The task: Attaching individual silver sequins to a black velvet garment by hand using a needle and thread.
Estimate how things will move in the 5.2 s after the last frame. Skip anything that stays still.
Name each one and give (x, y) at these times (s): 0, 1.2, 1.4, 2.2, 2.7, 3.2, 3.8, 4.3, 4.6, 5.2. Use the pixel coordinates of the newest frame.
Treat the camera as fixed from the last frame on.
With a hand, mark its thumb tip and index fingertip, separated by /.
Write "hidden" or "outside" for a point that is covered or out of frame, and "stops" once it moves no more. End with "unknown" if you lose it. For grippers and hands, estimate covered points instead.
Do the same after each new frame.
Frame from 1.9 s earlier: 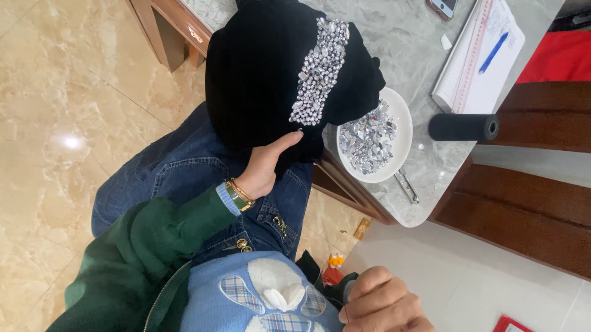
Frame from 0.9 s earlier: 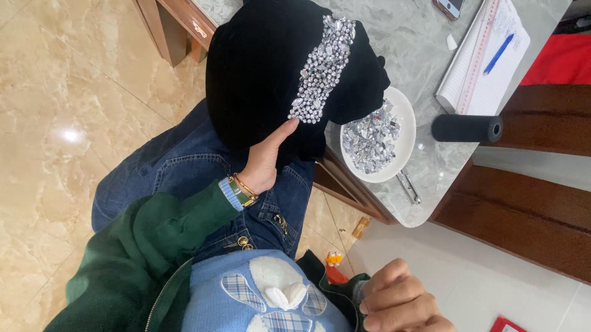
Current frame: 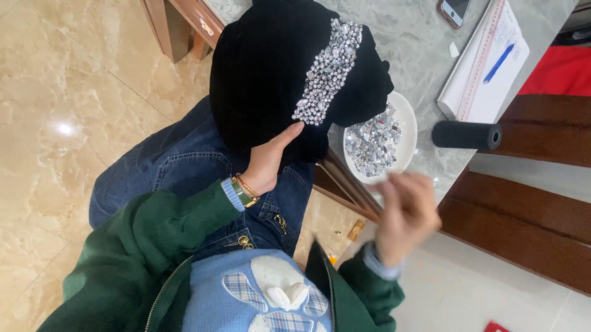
sewing needle with thread: hidden (310, 128) (309, 128) (308, 128) (308, 128) hidden hidden hidden (329, 171) (309, 140)
left hand: (300, 130)/(295, 123) (302, 134)/(293, 125) (302, 136)/(293, 127) (303, 134)/(295, 126) (303, 135)/(294, 125) (303, 130)/(293, 118) (303, 136)/(295, 122) (303, 138)/(299, 124) (303, 139)/(300, 131) (312, 139)/(304, 129)
right hand: (389, 180)/(388, 178) (318, 128)/(316, 129) (316, 127)/(314, 128) (313, 130)/(312, 131) (312, 131)/(314, 122) (301, 125)/(303, 126) (299, 207)/(297, 207) outside (317, 194)/(318, 194) (306, 149)/(314, 134)

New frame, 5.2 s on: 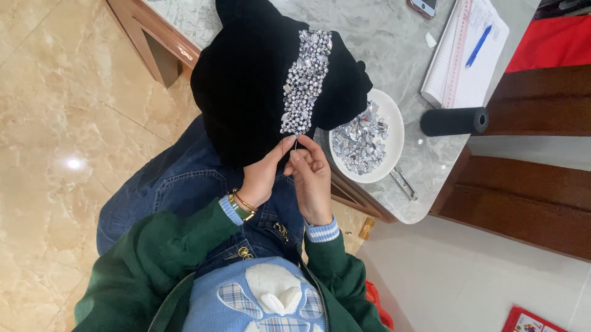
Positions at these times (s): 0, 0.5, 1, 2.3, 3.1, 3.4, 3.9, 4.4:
sewing needle with thread: (295, 145) (296, 143) (296, 144) (301, 142) (506, 115) (501, 126) (386, 134) (304, 139)
left hand: (297, 144)/(289, 135) (295, 141)/(289, 133) (292, 140)/(292, 141) (297, 137)/(289, 131) (292, 140)/(280, 125) (297, 146)/(291, 134) (293, 143)/(275, 124) (303, 142)/(288, 130)
right hand: (293, 154)/(299, 138) (295, 151)/(299, 138) (295, 150)/(299, 138) (306, 136)/(304, 135) (509, 125)/(514, 111) (510, 135)/(515, 124) (483, 144)/(481, 143) (306, 144)/(310, 133)

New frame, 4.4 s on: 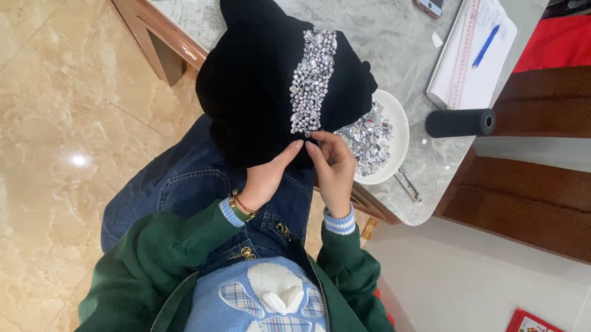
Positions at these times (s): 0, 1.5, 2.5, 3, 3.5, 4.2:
sewing needle with thread: (308, 139) (313, 139) (330, 130) (299, 136) (307, 142) (302, 139)
left hand: (308, 142)/(293, 130) (308, 143)/(293, 132) (298, 142)/(280, 130) (294, 141)/(279, 127) (291, 144)/(282, 132) (292, 144)/(282, 131)
right hand: (311, 144)/(315, 133) (316, 142)/(319, 135) (343, 141)/(339, 130) (309, 136)/(303, 132) (320, 145)/(316, 141) (312, 141)/(310, 141)

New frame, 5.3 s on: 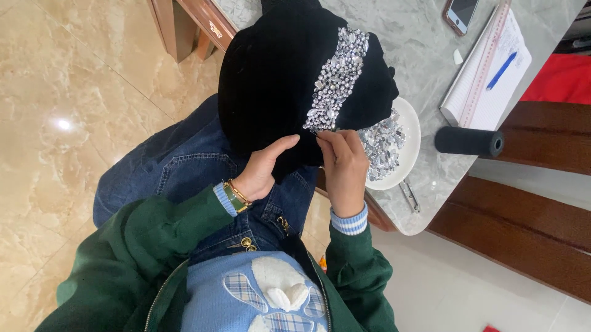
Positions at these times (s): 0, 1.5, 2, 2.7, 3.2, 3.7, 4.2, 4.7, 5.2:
sewing needle with thread: (314, 133) (333, 145) (324, 146) (323, 145) (318, 133) (315, 134) stops
right hand: (324, 136)/(322, 136) (347, 146)/(347, 150) (337, 149)/(336, 152) (336, 147)/(333, 151) (326, 135)/(325, 139) (326, 136)/(325, 140) (325, 135)/(323, 140) stops

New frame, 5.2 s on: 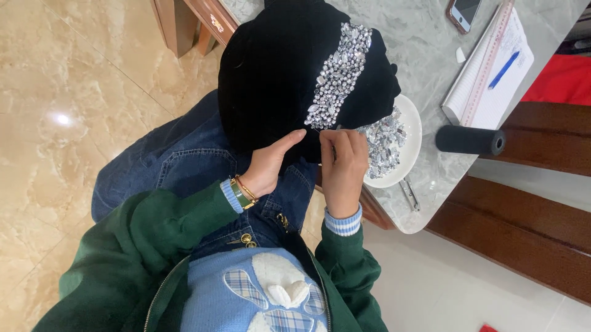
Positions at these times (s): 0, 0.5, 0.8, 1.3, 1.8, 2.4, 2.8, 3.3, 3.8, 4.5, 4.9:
sewing needle with thread: (316, 130) (316, 130) (315, 130) (315, 131) (317, 131) (317, 132) (318, 132) hidden hidden (528, 231) (502, 220)
left hand: (305, 137)/(300, 130) (305, 135)/(301, 129) (307, 133)/(302, 126) (315, 120)/(308, 124) (312, 124)/(310, 131) (314, 125)/(312, 133) (314, 128)/(311, 134) (315, 136)/(306, 127) (308, 140)/(301, 127) (303, 137)/(303, 130) (304, 138)/(302, 132)
right hand: (326, 135)/(323, 138) (325, 134)/(321, 137) (324, 133)/(322, 136) (321, 137)/(321, 137) (320, 138)/(319, 137) (320, 138)/(319, 136) (322, 138)/(322, 135) (324, 129)/(321, 127) (431, 137)/(422, 141) (543, 244)/(530, 238) (519, 231)/(506, 231)

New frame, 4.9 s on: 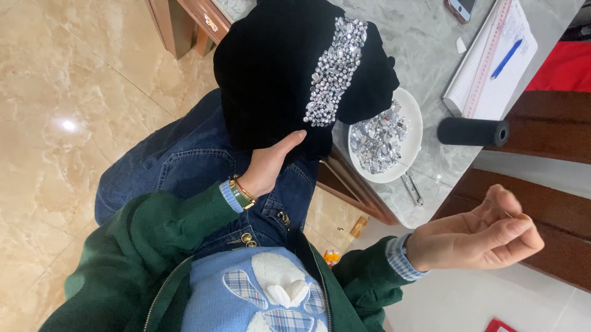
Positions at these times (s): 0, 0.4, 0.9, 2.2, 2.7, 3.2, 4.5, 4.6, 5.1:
left hand: (302, 136)/(301, 129) (294, 141)/(291, 150) (303, 140)/(299, 130) (325, 132)/(309, 117) (329, 132)/(310, 116) (321, 141)/(307, 131) (310, 131)/(298, 124) stops
right hand: (523, 224)/(510, 224) (508, 260)/(504, 252) (318, 130)/(328, 116) (322, 139)/(322, 135) (336, 128)/(334, 124) (365, 150)/(380, 133) (367, 154)/(368, 155) (364, 153)/(363, 152) (321, 124)/(316, 125)

